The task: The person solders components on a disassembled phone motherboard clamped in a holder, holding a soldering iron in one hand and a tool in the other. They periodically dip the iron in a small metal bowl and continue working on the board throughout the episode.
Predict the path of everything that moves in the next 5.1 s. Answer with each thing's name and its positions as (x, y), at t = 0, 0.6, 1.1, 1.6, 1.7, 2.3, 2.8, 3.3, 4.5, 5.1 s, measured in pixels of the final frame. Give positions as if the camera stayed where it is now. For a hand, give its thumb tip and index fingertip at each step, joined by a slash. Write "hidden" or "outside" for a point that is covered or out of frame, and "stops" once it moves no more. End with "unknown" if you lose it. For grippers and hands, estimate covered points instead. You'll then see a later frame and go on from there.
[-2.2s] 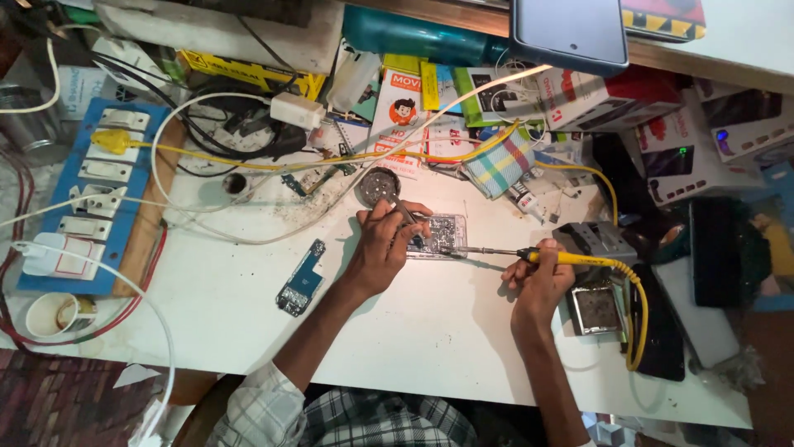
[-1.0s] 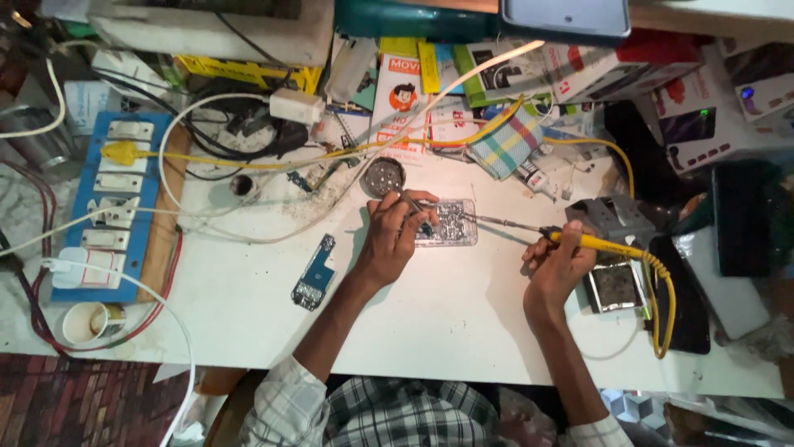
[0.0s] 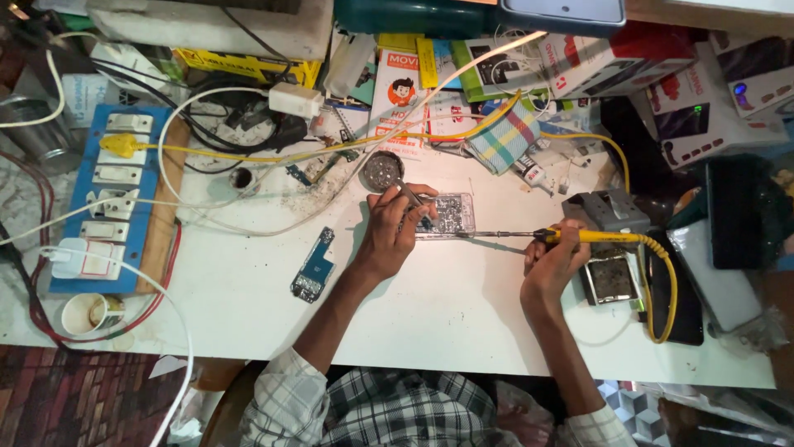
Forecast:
right hand: (574, 221)/(562, 228) (570, 220)/(558, 229) (566, 220)/(558, 226) (560, 213)/(550, 224) (558, 214)/(548, 224) (561, 213)/(550, 222) (564, 214)/(555, 224) stops

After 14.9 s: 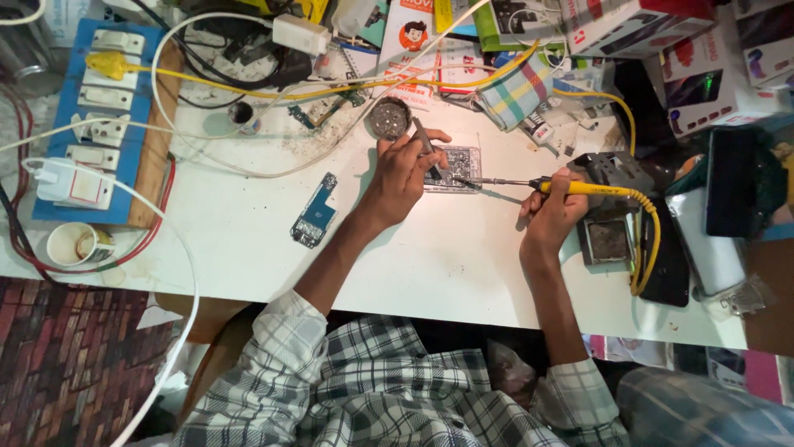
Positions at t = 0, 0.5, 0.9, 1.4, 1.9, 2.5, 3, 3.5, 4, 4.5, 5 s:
left hand: (432, 155)/(440, 161) (429, 154)/(428, 163) (426, 158)/(432, 165) (431, 148)/(440, 154) (432, 155)/(436, 166) (428, 167)/(440, 164) (426, 161)/(438, 168) (424, 168)/(432, 171) (426, 170)/(434, 178) (429, 163)/(436, 172) (420, 162)/(432, 170)

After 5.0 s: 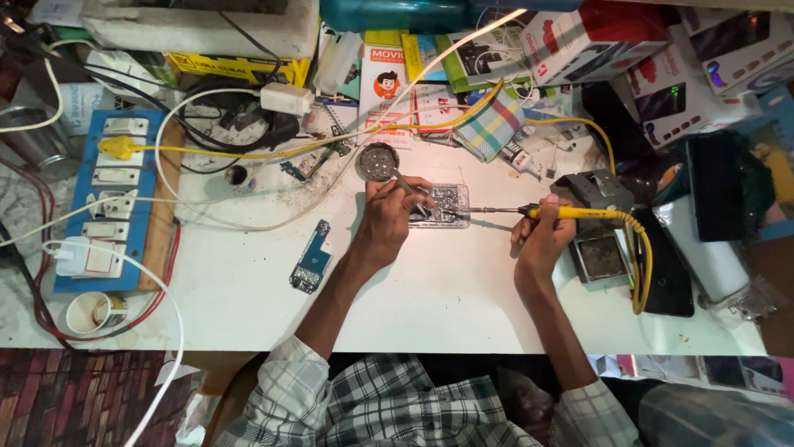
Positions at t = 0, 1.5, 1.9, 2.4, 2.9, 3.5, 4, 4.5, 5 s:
left hand: (410, 198)/(422, 205) (419, 203)/(428, 208) (419, 196)/(419, 204) (424, 208)/(430, 210) (421, 198)/(426, 202) stops

